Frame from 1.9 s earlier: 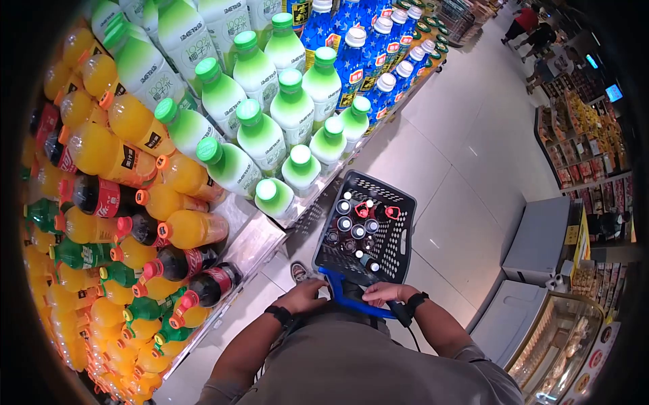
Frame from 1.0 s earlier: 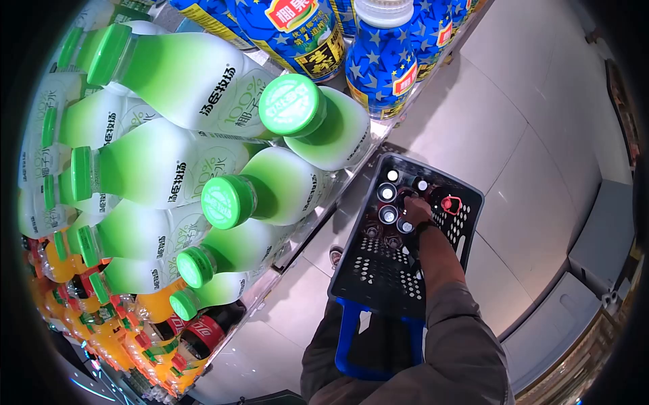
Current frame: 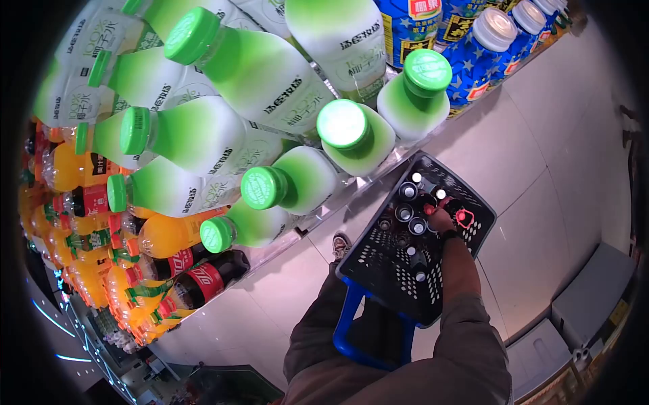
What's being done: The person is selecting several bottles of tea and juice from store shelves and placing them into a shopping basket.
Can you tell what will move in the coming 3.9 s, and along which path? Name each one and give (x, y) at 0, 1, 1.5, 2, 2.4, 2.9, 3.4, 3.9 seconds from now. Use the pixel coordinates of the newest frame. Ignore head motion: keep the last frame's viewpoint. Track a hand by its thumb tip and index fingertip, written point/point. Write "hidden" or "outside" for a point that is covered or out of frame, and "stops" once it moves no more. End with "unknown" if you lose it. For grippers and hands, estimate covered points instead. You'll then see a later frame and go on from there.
large orange juice bottle: (174, 233) (174, 233) (174, 233) (174, 233) (174, 233) (174, 233) (174, 233) (187, 258)
left hand: (291, 389)/(287, 385) (291, 379)/(288, 378) (289, 378)/(288, 378) (288, 378)/(287, 378) (284, 382)/(283, 381) (224, 364)/(218, 359) (158, 338)/(148, 331) (140, 292)/(135, 283)
right hand: (431, 211)/(434, 208) (411, 264)/(416, 260) (417, 261)/(435, 256) (419, 266)/(432, 267) (416, 273)/(428, 269) (413, 309)/(411, 310) (410, 338)/(407, 342) (400, 340)/(402, 337)

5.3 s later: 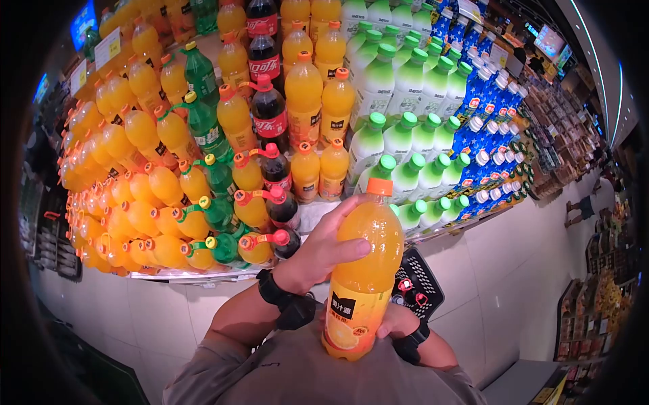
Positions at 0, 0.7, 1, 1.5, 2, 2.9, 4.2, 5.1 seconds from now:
large orange juice bottle: (363, 271) (367, 263) (374, 293) (368, 289) (333, 259) (365, 253) (385, 254) (396, 243)
left hand: (373, 242)/(380, 199) (373, 301)/(368, 214) (371, 334)/(390, 246) (371, 330)/(388, 244) (289, 267)/(360, 198) (363, 222)/(370, 214) (375, 229)/(378, 215) (398, 267)/(392, 220)
right hand: (383, 332)/(330, 304) (373, 337)/(348, 292) (369, 335)/(359, 292) (372, 328)/(366, 272) (394, 330)/(336, 300) (399, 279)/(356, 276) (419, 279)/(363, 279) (421, 272)/(419, 238)

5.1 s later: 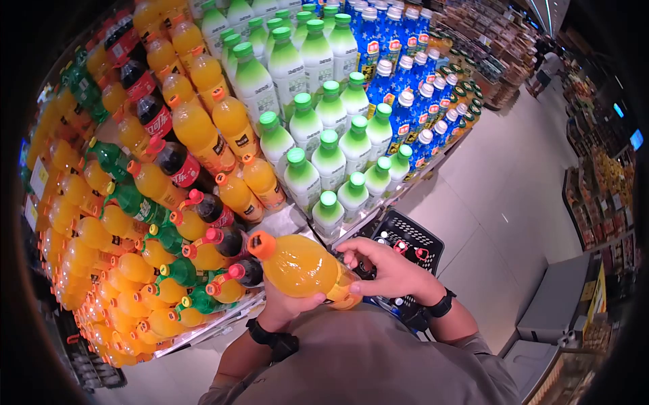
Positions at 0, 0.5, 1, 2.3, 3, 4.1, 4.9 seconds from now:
black shopping basket with blue handle: (401, 258) (401, 258) (401, 258) (401, 258) (405, 259) (386, 291) (440, 279)
large orange juice bottle: (307, 271) (381, 266) (434, 249) (427, 261) (418, 277) stops
left hand: (320, 293)/(303, 243) (381, 290)/(381, 242) (343, 288)/(340, 274) (323, 340)/(315, 336) (321, 313)/(317, 300) (282, 349)/(280, 343) (328, 344)/(324, 345)
right hand: (351, 287)/(340, 249) (389, 264)/(402, 253) (438, 251)/(445, 246) (420, 275)/(426, 264) (394, 314)/(399, 320) (377, 329)/(387, 331) (418, 309)/(421, 308)

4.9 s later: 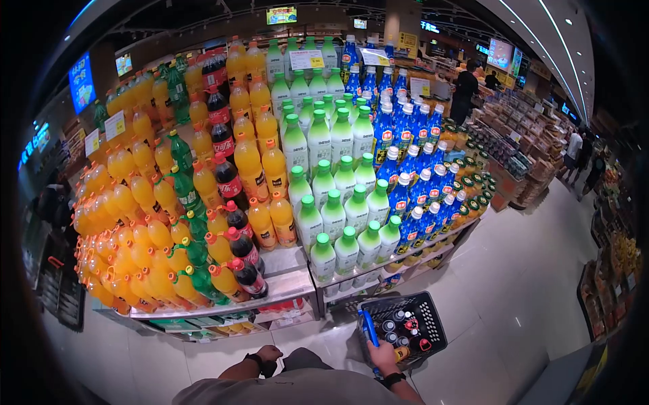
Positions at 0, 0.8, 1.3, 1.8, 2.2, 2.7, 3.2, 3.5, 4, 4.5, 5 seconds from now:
black shopping basket with blue handle: (403, 329) (443, 310) (461, 298) (488, 303) (504, 302) (518, 282) (525, 264) (530, 255) (537, 241) (536, 227) (531, 215)
left hand: (282, 352)/(279, 353) (345, 318)/(338, 318) (452, 297)/(458, 295) (486, 300)/(486, 300) (506, 307)/(506, 306) (525, 286)/(523, 286) (540, 265)/(539, 265) (547, 255)/(545, 255) (554, 243)/(553, 242) (555, 226)/(554, 226) (552, 214)/(550, 215)
right hand: (369, 340)/(374, 343) (427, 313)/(429, 314) (453, 301)/(455, 303) (485, 303)/(488, 305) (511, 305)/(511, 304) (532, 295)/(532, 295) (544, 276)/(543, 274) (550, 264)/(551, 263) (558, 249)/(557, 248) (558, 233)/(557, 231) (556, 217)/(555, 217)

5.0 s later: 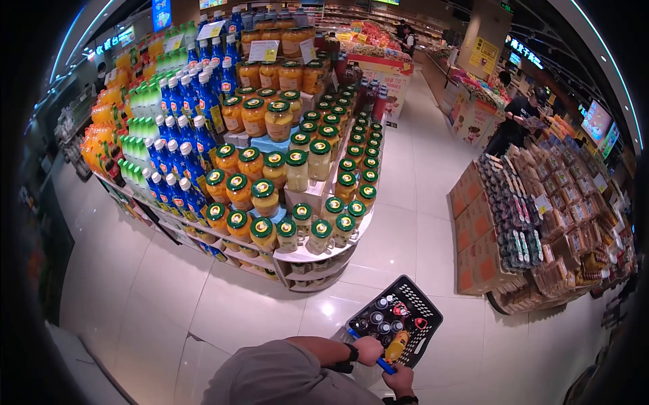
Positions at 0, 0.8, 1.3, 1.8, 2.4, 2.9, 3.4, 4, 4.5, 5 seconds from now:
black shopping basket with blue handle: (393, 323) (448, 298) (459, 274) (456, 240) (451, 209) (458, 189) (462, 174) (456, 159) (447, 150) (438, 145)
left hand: (371, 357)/(371, 354) (431, 333)/(429, 331) (450, 308)/(446, 305) (457, 272)/(452, 271) (458, 236)/(453, 235) (462, 213)/(458, 212) (461, 199)/(456, 197) (458, 179)/(455, 179) (456, 168)/(453, 167) (450, 161)/(449, 161)
right hand: (385, 370)/(390, 368) (444, 339)/(445, 334) (461, 312)/(460, 307) (465, 278)/(466, 275) (466, 243)/(467, 241) (469, 220)/(469, 219) (474, 198)/(471, 198) (469, 182)/(469, 182) (464, 172)/(464, 172) (460, 166)/(459, 165)

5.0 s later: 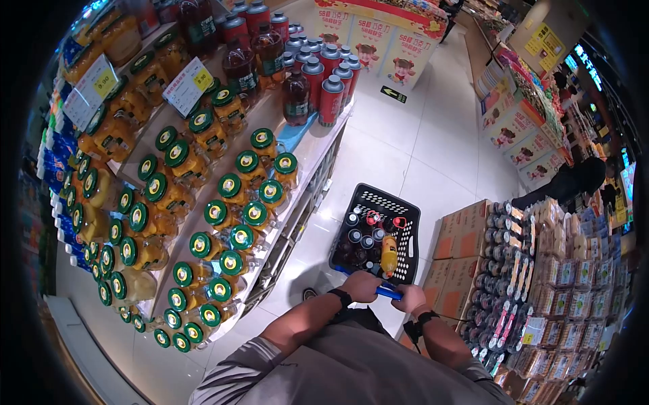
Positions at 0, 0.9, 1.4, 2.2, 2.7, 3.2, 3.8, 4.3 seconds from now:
black shopping basket with blue handle: (376, 235) (398, 204) (419, 184) (426, 175) (424, 159) (412, 143) (403, 141) (405, 175)
left hand: (372, 292)/(374, 286) (394, 261)/(391, 255) (410, 237)/(407, 231) (413, 229)/(411, 221) (416, 208)/(412, 202) (416, 185)/(414, 179) (348, 209)/(343, 211) (389, 307)/(387, 317)
right hand: (394, 298)/(396, 291) (413, 265)/(415, 261) (427, 248)/(424, 243) (437, 234)/(431, 229) (438, 212)/(432, 208) (433, 194)/(432, 191) (419, 168)/(417, 177) (394, 183)/(388, 179)

